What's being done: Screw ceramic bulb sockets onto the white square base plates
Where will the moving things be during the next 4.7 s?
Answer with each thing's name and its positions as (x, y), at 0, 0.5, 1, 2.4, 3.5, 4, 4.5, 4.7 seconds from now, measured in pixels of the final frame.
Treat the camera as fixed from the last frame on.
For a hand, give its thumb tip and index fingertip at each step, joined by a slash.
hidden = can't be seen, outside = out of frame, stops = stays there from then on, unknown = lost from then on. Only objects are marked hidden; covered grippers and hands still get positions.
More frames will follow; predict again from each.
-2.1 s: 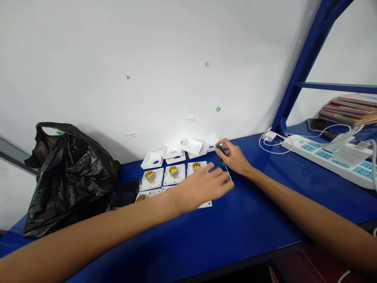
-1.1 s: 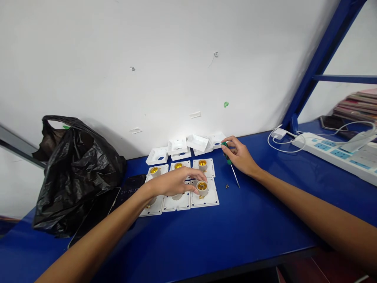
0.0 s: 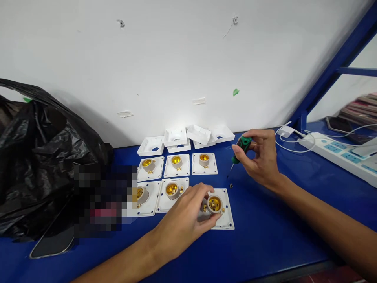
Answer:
green and black screwdriver: (236, 159) (240, 160) (236, 163) (226, 184) (225, 185) (226, 188) stops
white square base plate: (217, 211) (216, 215) (217, 217) stops
small dark screw: (232, 185) (232, 185) (231, 186) (218, 203) (216, 201) (220, 206) hidden hidden
left hand: (217, 214)/(215, 199) (219, 219)/(213, 207) (221, 223)/(211, 210) stops
right hand: (233, 148)/(245, 138) (234, 149)/(247, 134) (229, 154)/(242, 139) (226, 174)/(242, 157) (225, 177)/(244, 158) (227, 179)/(242, 161) (224, 181)/(243, 162) (225, 181)/(247, 164)

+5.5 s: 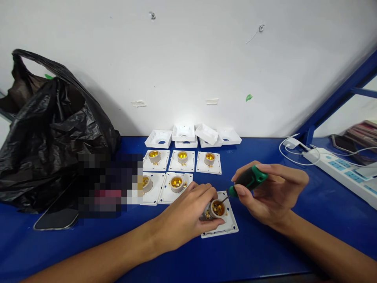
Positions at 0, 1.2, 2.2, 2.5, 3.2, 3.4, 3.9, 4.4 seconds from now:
right hand: (232, 187)/(268, 172) (230, 194)/(261, 177) (236, 191)/(280, 175) (228, 201)/(249, 185) (227, 206)/(248, 190) (226, 207)/(241, 189) (228, 206)/(256, 182) (229, 201)/(263, 180)

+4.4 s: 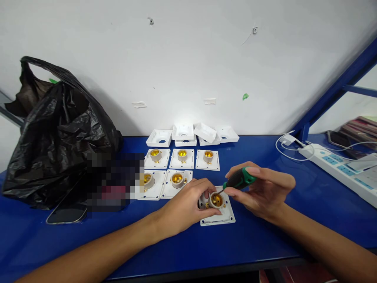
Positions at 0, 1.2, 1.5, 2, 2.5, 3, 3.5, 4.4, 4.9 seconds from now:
green and black screwdriver: (227, 185) (226, 178) (225, 177) (224, 175) (226, 177) (228, 178) (224, 179) (230, 178) (227, 179)
right hand: (224, 192)/(251, 170) (219, 185)/(235, 157) (220, 182)/(228, 157) (221, 179)/(223, 153) (220, 183)/(226, 152) (222, 179)/(226, 150) (223, 180)/(221, 154) (222, 181)/(224, 155) (224, 179)/(221, 151)

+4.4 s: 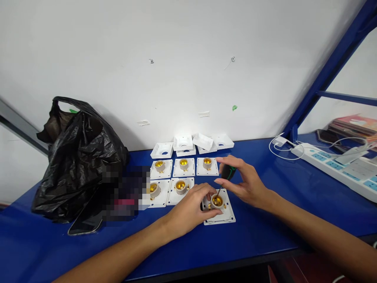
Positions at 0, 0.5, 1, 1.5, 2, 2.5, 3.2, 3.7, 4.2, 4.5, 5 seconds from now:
green and black screwdriver: (223, 178) (221, 180) (222, 179) (231, 169) (230, 166) (228, 168) (230, 177) (228, 183) stops
small dark screw: hidden hidden hidden hidden (223, 188) (220, 187) (216, 200) hidden hidden hidden hidden
left hand: (223, 214)/(217, 199) (222, 213)/(217, 199) (222, 213)/(217, 198) (218, 214)/(223, 196) (219, 214)/(213, 200) (219, 213)/(217, 202) (224, 217)/(213, 202) (225, 218)/(215, 204) (224, 218)/(214, 204) (224, 218)/(215, 204) (214, 219)/(223, 207)
right hand: (218, 182)/(216, 160) (219, 181)/(213, 157) (217, 183)/(214, 157) (229, 162)/(231, 143) (224, 161)/(223, 148) (224, 162)/(226, 149) (228, 168)/(235, 153) (223, 177)/(228, 160) (221, 177)/(225, 162) (221, 177)/(225, 163) (222, 176)/(228, 162)

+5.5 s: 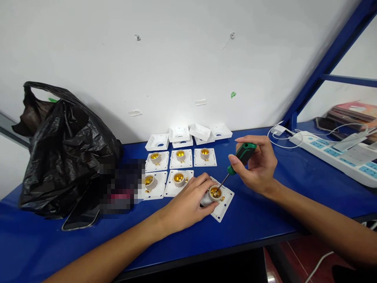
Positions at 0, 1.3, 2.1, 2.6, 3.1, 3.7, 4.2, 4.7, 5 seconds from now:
green and black screwdriver: (232, 169) (228, 171) (233, 160) (236, 153) (233, 153) stops
left hand: (217, 203)/(219, 193) (218, 203)/(218, 188) (210, 183)/(213, 187) (208, 180)/(209, 180) (208, 180)/(207, 184) (205, 180)/(206, 183) (204, 180)/(204, 184) stops
right hand: (227, 158)/(236, 143) (223, 162)/(234, 148) (233, 145)/(245, 137) (238, 137)/(249, 133) (233, 138)/(244, 135) stops

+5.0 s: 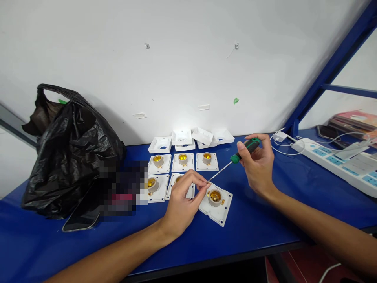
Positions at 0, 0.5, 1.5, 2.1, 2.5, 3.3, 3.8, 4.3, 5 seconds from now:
green and black screwdriver: (235, 159) (236, 160) (235, 172) (231, 178) (230, 179) (231, 185) (231, 185) (232, 185) (228, 182)
left hand: (207, 184)/(207, 191) (207, 185)/(207, 190) (217, 205)/(221, 193) (221, 206)/(218, 195) stops
right hand: (237, 144)/(247, 142) (238, 146)/(249, 143) (233, 158)/(242, 150) (227, 168)/(234, 160) (227, 169)/(234, 163) (227, 177)/(233, 175) (227, 179)/(232, 176) (224, 180)/(230, 179) (222, 177)/(225, 168)

